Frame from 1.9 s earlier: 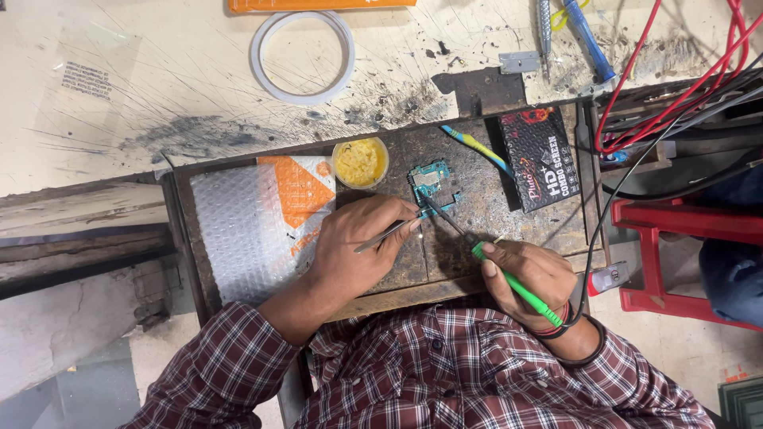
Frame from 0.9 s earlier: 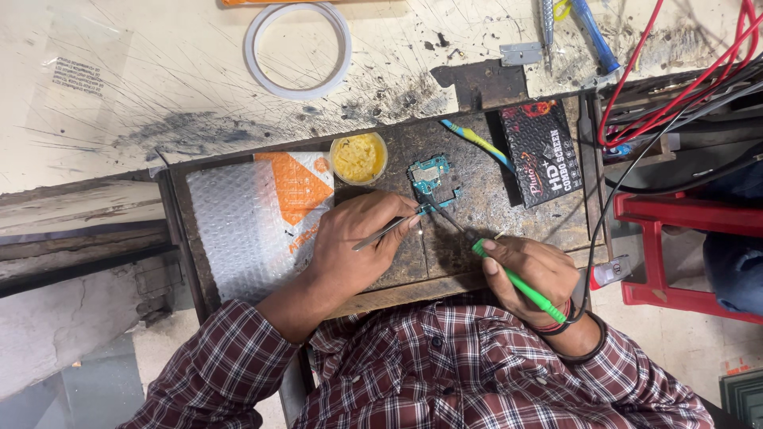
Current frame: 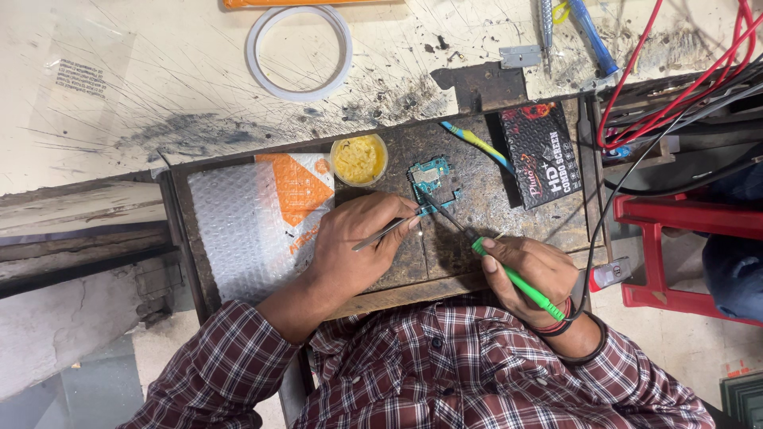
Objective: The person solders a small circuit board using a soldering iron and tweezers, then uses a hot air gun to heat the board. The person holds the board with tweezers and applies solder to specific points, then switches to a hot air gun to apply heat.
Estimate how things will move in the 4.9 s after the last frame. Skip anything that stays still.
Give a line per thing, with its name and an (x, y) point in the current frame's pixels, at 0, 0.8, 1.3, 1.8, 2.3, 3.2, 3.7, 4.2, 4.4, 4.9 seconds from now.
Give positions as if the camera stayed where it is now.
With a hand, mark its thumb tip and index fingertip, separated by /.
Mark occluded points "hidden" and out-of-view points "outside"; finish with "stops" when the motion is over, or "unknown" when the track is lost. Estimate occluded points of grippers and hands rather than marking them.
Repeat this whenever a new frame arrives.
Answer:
green soldering iron: (492, 256) (508, 273) (509, 289) (510, 286) (513, 295) (511, 311) (509, 306) (505, 305) (505, 300) (507, 296)
metal tweezers: (386, 230) (400, 248) (402, 262) (393, 255) (391, 263) (387, 273) (389, 271) (381, 269) (384, 265) (385, 259)
small teal circuit board: (432, 185) (444, 203) (448, 217) (450, 206) (451, 216) (446, 236) (447, 233) (441, 230) (442, 226) (443, 217)
left hand: (414, 219)/(404, 217) (426, 238)/(416, 235) (431, 252)/(420, 249) (429, 244)/(417, 235) (427, 254)/(416, 247) (421, 271)/(407, 259) (422, 270)/(408, 258) (419, 266)/(405, 256) (420, 262)/(407, 253) (420, 256)/(406, 249)
right hand: (487, 252)/(492, 243) (503, 269)/(507, 262) (504, 283)/(507, 275) (505, 282)/(509, 276) (511, 292)/(514, 286) (506, 309)/(510, 304) (505, 305)/(507, 298) (502, 301)/(502, 292) (501, 297)/(504, 289) (503, 292)/(505, 285)

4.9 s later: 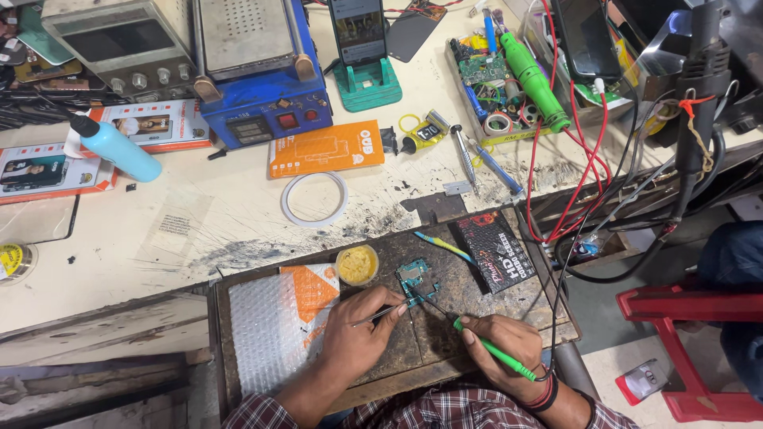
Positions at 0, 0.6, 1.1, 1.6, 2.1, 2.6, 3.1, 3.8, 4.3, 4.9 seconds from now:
green soldering iron: (470, 332) (472, 331) (468, 329) (466, 320) (471, 325) (469, 322) (471, 322) (465, 317) stops
small teal circuit board: (417, 280) (417, 279) (413, 277) (407, 267) stops
left hand: (403, 310)/(394, 307) (405, 308)/(394, 304) (402, 302)/(393, 299) (396, 295)/(389, 291) stops
right hand: (467, 330)/(466, 323) (467, 328)/(470, 325) (464, 324)/(467, 322) (463, 315)/(467, 312) (467, 317)/(474, 318) (464, 315)/(471, 316) (466, 315)/(472, 313) (460, 310)/(468, 310) stops

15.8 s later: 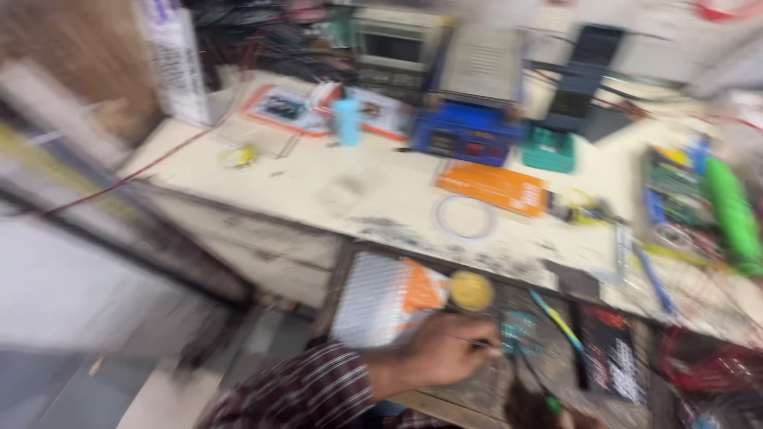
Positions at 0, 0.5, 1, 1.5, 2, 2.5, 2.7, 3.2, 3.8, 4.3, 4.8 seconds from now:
green soldering iron: (554, 405) (556, 408) (558, 412) outside outside (557, 424) stops

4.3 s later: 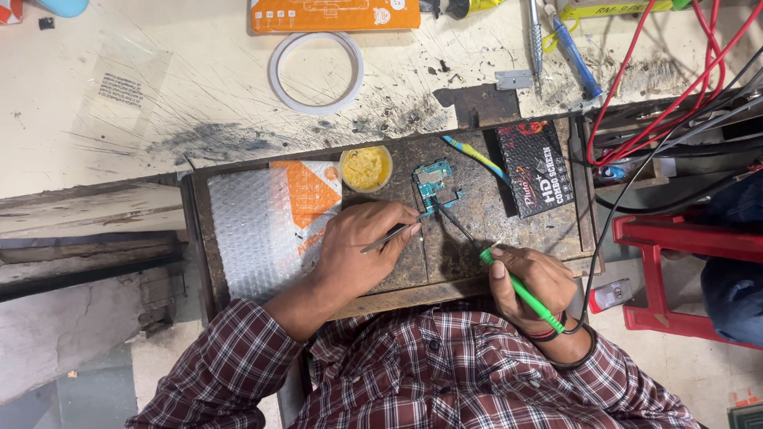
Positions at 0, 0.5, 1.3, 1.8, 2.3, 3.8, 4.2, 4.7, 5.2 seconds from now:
green soldering iron: (497, 265) (493, 264) (493, 266) (497, 265) (495, 264) (497, 255) (499, 249) (494, 244) (507, 236)
metal tweezers: (391, 234) (389, 232) (390, 234) (392, 233) (391, 233) (390, 226) (385, 227) (383, 227) (374, 218)
small teal circuit board: (435, 186) (433, 184) (435, 186) (437, 187) (435, 186) (437, 181) (437, 174) (432, 168) (431, 159)
left hand: (413, 228)/(404, 224) (414, 227)/(404, 225) (415, 226)/(404, 223) (416, 227)/(405, 224) (414, 226)/(405, 223) (415, 223)/(406, 216) (416, 220)/(405, 215) (414, 218)/(403, 214) (405, 210)/(395, 204)
right hand: (494, 259)/(504, 259) (490, 258)/(500, 259) (489, 260)/(498, 260) (493, 257)/(505, 259) (493, 257)/(504, 260) (493, 248)/(503, 251) (494, 244)/(502, 243) (491, 240)/(499, 237) (508, 230)/(512, 227)

